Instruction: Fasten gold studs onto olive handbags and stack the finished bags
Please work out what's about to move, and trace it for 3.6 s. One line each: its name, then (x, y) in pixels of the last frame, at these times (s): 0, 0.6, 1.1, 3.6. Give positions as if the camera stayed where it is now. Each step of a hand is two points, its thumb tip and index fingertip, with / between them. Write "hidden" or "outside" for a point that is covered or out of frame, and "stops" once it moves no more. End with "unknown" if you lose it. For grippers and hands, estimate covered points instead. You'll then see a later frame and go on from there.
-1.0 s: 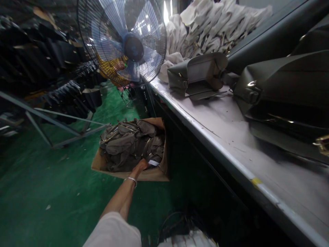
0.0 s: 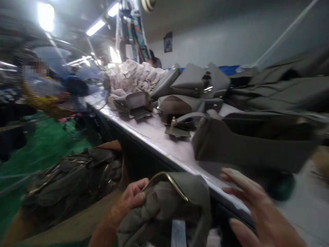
olive fabric zippered lining: (167, 209) outside outside hidden
left hand: (144, 192)/(147, 191) outside/(220, 246) outside unknown

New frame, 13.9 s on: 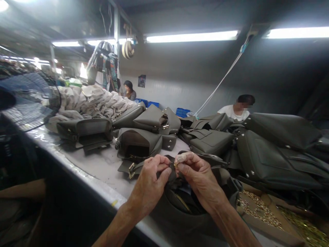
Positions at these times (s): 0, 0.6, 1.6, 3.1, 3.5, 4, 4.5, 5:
olive handbag: (193, 206) (194, 208) (197, 204) (200, 202) (198, 210) (199, 211) (199, 210) (195, 207)
left hand: (169, 167)/(170, 165) (170, 163)/(171, 165) (171, 163)/(173, 163) (155, 190)/(154, 181) (152, 181)/(153, 173) (161, 178)/(153, 169) (159, 168)/(160, 174) (158, 169)/(159, 180)
right hand: (178, 165)/(180, 161) (178, 165)/(179, 161) (177, 164)/(176, 165) (173, 170)/(172, 169) (168, 183)/(166, 182) (175, 177)/(174, 177) (169, 182)/(169, 185) (166, 179)/(166, 182)

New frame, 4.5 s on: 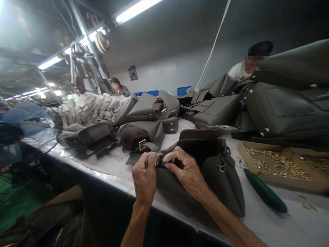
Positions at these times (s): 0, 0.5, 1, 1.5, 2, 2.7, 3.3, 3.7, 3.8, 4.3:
olive handbag: (200, 182) (196, 179) (198, 177) (196, 177) (183, 176) (169, 190) (167, 190) (161, 205) (160, 209) (162, 219)
left hand: (153, 152)/(158, 158) (153, 153)/(157, 163) (154, 155)/(157, 162) (157, 157)/(159, 158) (154, 154)/(152, 151) (204, 141)/(200, 138) (167, 130)/(168, 133) (193, 147)/(183, 161) (193, 147)/(182, 161) (186, 151)/(174, 165)
right hand: (166, 163)/(165, 165) (164, 161)/(164, 163) (162, 160)/(167, 163) (162, 160)/(169, 158) (192, 174)/(188, 177) (212, 153)/(213, 139) (196, 161)/(182, 144) (187, 166)/(185, 149) (187, 168)/(188, 150) (186, 176)/(193, 149)

